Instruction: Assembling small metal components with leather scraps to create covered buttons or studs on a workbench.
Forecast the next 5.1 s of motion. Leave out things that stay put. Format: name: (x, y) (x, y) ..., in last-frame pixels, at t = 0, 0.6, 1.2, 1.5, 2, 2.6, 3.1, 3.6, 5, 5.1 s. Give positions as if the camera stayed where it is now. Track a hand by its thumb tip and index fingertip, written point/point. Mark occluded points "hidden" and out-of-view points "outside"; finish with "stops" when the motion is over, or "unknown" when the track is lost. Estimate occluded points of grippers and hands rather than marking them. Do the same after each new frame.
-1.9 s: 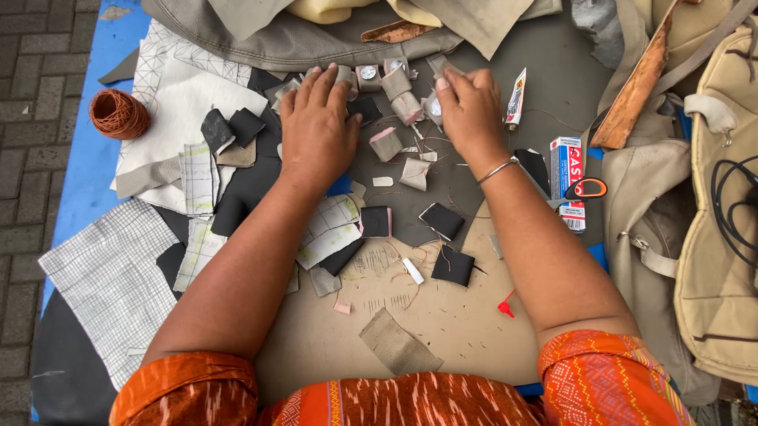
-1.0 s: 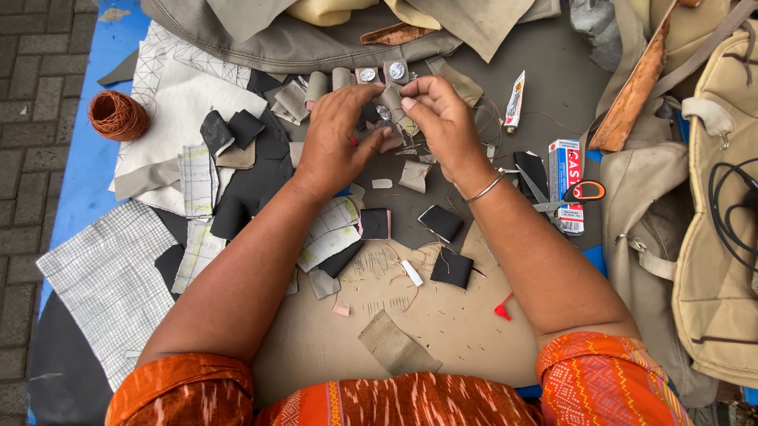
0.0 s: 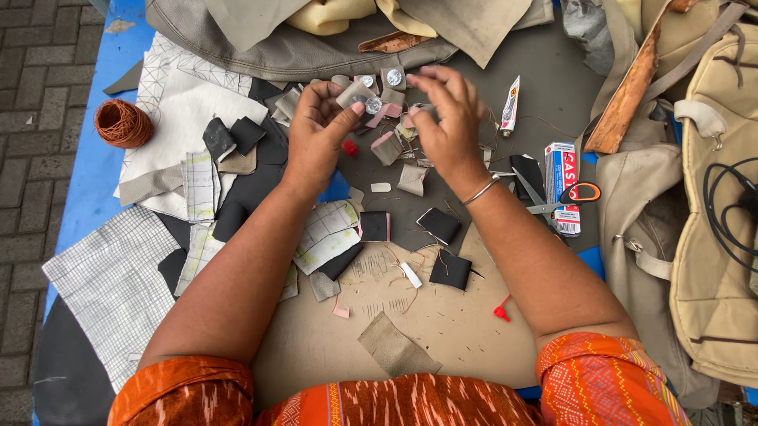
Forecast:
gray leather loop with pink lining: (356, 97) (359, 98) (372, 111) (360, 104) hidden hidden hidden hidden hidden hidden
gray leather loop with pink lining: (387, 147) (387, 147) (387, 147) (387, 147) (386, 145) (370, 101) (369, 94) (374, 99) hidden hidden
small silver metal snap: hidden (423, 119) (397, 116) (408, 100) (413, 96) (405, 100) (395, 109) (387, 116) (412, 96) (419, 90)
left hand: (356, 107)/(341, 95) (355, 103)/(342, 95) (371, 113)/(360, 111) (360, 106)/(347, 97) (396, 150)/(393, 108) (374, 125)/(363, 82) (373, 117)/(372, 85) (374, 118)/(364, 85) (377, 128)/(369, 80) (397, 146)/(387, 108)
right hand: (418, 109)/(410, 82) (402, 109)/(405, 103) (393, 118)/(398, 110) (410, 101)/(410, 89) (416, 101)/(420, 85) (408, 108)/(415, 93) (398, 110)/(407, 106) (394, 116)/(396, 109) (416, 101)/(425, 91) (423, 96)/(433, 85)

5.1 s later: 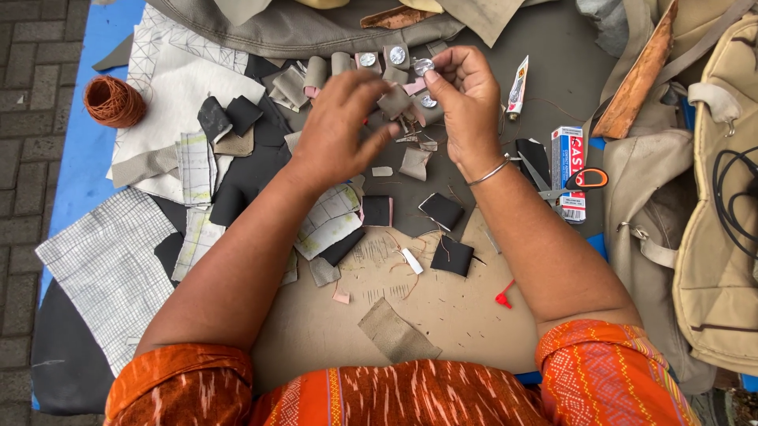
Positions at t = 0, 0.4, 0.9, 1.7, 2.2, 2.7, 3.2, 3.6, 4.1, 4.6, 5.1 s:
gray leather loop with pink lining: hidden (330, 100) (330, 100) (330, 100) (330, 100) (330, 100) (330, 100) (330, 100) (324, 113) (360, 92) (372, 87)
gray leather loop with pink lining: (415, 163) (407, 126) (368, 75) (407, 158) stops
gray leather loop with silver stud: hidden hidden hidden (358, 104) (373, 95) (376, 95) (363, 76) (302, 79) hidden hidden hidden
small silver metal snap: (423, 67) (430, 58) (398, 89) (400, 87) (383, 103) (390, 97) (396, 93) (411, 77) (404, 84) (386, 99) (383, 103)
left hand: (400, 127)/(390, 86) (413, 147)/(411, 103) (348, 73)/(365, 76) (367, 99)/(357, 88) (370, 86)/(371, 70) (381, 94)/(375, 69) (359, 77)/(358, 58) (325, 75)/(318, 53) (328, 126)/(315, 104) (347, 98)/(352, 81) (372, 114)/(371, 69)
right hand: (427, 74)/(438, 63) (436, 66)/(447, 54) (405, 93)/(410, 84) (407, 88)/(410, 81) (387, 105)/(390, 93) (397, 96)/(400, 84) (401, 92)/(405, 82) (419, 80)/(423, 70) (409, 84)/(414, 77) (388, 98)/(393, 92) (388, 98)/(391, 94)

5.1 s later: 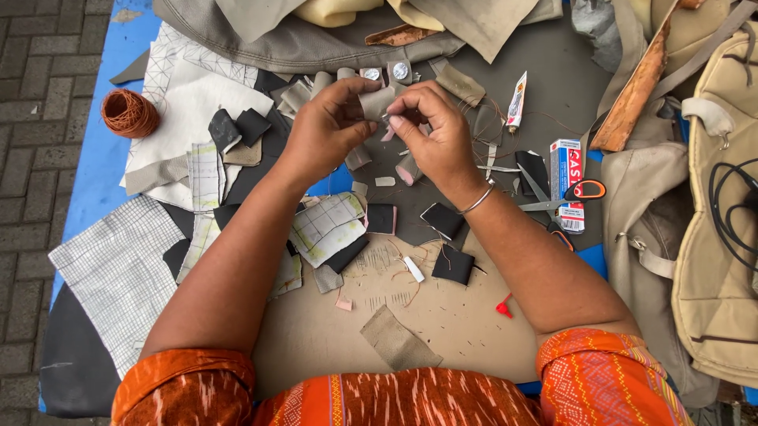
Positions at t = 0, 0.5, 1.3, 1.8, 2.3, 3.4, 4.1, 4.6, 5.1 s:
gray leather loop with pink lining: (377, 103) (380, 108) (372, 100) (381, 107) (383, 108) (380, 103) (385, 106) (386, 105) (390, 111)
small silver metal snap: (386, 118) (382, 110) (375, 98) (388, 107) (392, 102) (384, 102) (387, 110) (389, 110) hidden
left hand: (376, 128)/(376, 86) (383, 126)/(377, 96) (370, 104)/(371, 87) (380, 114)/(385, 94) (373, 109)/(381, 91) (376, 111)/(381, 101) (383, 111)/(381, 89) (387, 117)/(380, 86) (393, 122)/(387, 97)
right hand: (392, 113)/(394, 109) (394, 113)/(398, 109) (424, 110)/(399, 99) (396, 109)/(395, 95) (401, 103)/(396, 93) (400, 111)/(385, 103) (395, 112)/(398, 84) (392, 114)/(400, 82) (392, 116)/(397, 94)

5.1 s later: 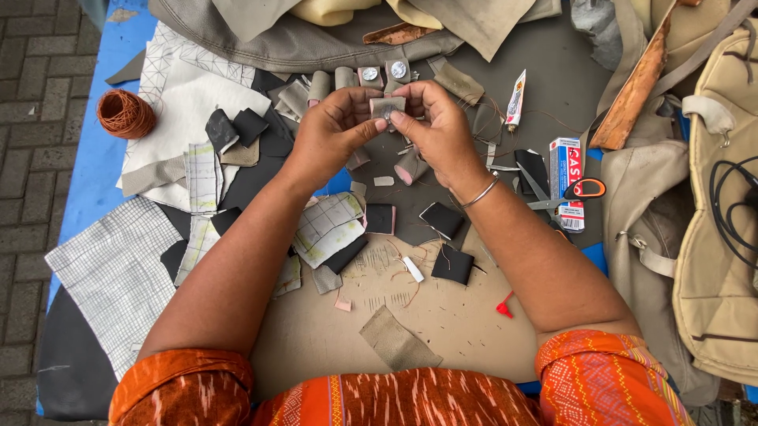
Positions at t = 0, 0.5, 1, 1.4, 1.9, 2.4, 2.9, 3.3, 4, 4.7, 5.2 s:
gray leather loop with pink lining: (387, 109) (385, 119) (388, 110) (377, 115) (382, 118) (384, 113) (382, 111) (385, 112) (379, 107) (384, 114) (343, 83)
small silver metal snap: hidden hidden hidden hidden hidden (386, 113) hidden hidden hidden (386, 114) (342, 80)
left hand: (390, 120)/(384, 94) (379, 127)/(377, 111) (383, 115)/(385, 93) (378, 111)/(372, 95) (381, 119)/(375, 108) (376, 105)/(377, 94) (383, 113)/(378, 100) (385, 118)/(381, 108) (380, 111)/(374, 99) (395, 133)/(386, 88) (353, 101)/(334, 62)
right hand: (389, 114)/(394, 91) (385, 124)/(389, 107) (387, 115)/(393, 101) (396, 110)/(384, 94) (394, 117)/(390, 110) (396, 111)/(392, 99) (390, 115)/(387, 97) (387, 118)/(392, 111) (392, 113)/(388, 92) (405, 106)/(392, 91) (408, 183)/(400, 149)

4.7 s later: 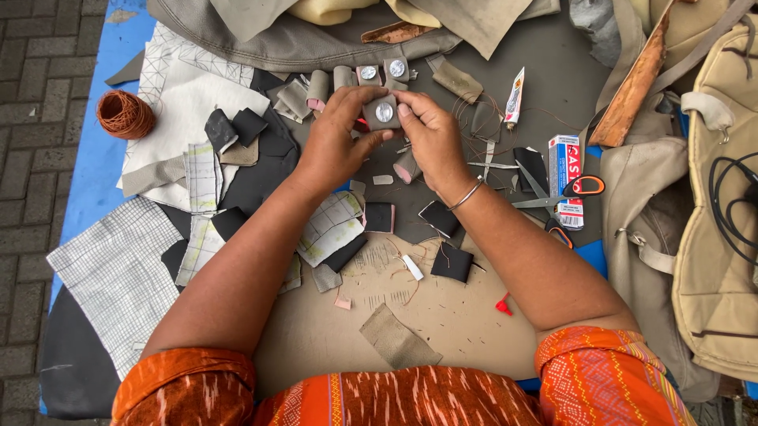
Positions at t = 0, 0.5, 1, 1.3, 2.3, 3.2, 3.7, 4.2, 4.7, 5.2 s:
gray leather loop with pink lining: (381, 112) (340, 82) hidden hidden hidden hidden hidden hidden hidden hidden
gray leather loop with pink lining: (406, 168) (406, 166) (392, 114) (385, 111) (382, 104) (379, 112) (382, 108) (386, 104) (380, 107) (379, 115)
small silver metal snap: (384, 112) (339, 79) hidden hidden hidden hidden hidden hidden hidden hidden
left hand: (392, 132)/(383, 87) (350, 100)/(331, 62) (398, 144)/(388, 94) (392, 131)/(388, 90) (390, 118)/(379, 91) (384, 119)/(377, 109) (381, 113)/(377, 98) (387, 118)/(374, 97) (393, 127)/(369, 94) (383, 125)/(373, 108)
right hand: (402, 105)/(389, 90) (407, 181)/(398, 148) (394, 125)/(394, 89) (400, 109)/(391, 94) (390, 116)/(389, 86) (388, 115)/(391, 105) (402, 100)/(392, 92) (407, 102)/(410, 70) (398, 108)/(396, 82) (397, 111)/(386, 97)

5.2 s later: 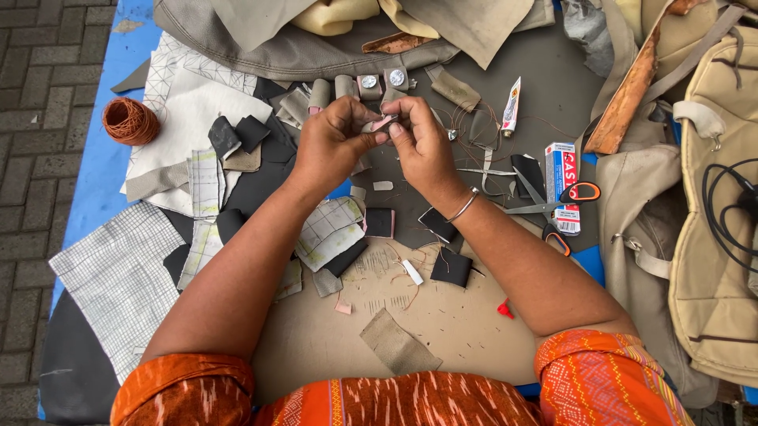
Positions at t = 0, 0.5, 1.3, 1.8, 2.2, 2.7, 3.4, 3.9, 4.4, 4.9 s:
gray leather loop with pink lining: (381, 124) (381, 115) (382, 122) (386, 125) (384, 113) (385, 122) (403, 105) (421, 67) (422, 77) (422, 77)
gray leather loop with pink lining: hidden hidden hidden hidden hidden hidden (359, 162) (358, 154) (356, 145) (355, 104)
gray leather loop with pink lining: hidden hidden hidden hidden hidden hidden (392, 123) (392, 123) (396, 123) (390, 104)
left hand: (385, 134)/(375, 117) (388, 126)/(370, 94) (382, 128)/(374, 111) (388, 130)/(380, 114) (385, 118)/(378, 95) (388, 124)/(381, 106) (372, 138)/(356, 107) (385, 152)/(362, 121) (367, 151)/(365, 130) (356, 98)/(354, 91)
right hand: (399, 120)/(388, 107) (407, 112)/(403, 103) (399, 117)/(389, 103) (398, 120)/(389, 114) (399, 117)/(398, 94) (400, 120)/(391, 110) (420, 105)/(411, 87) (434, 109)/(452, 62) (403, 138)/(398, 108) (384, 120)/(398, 85)

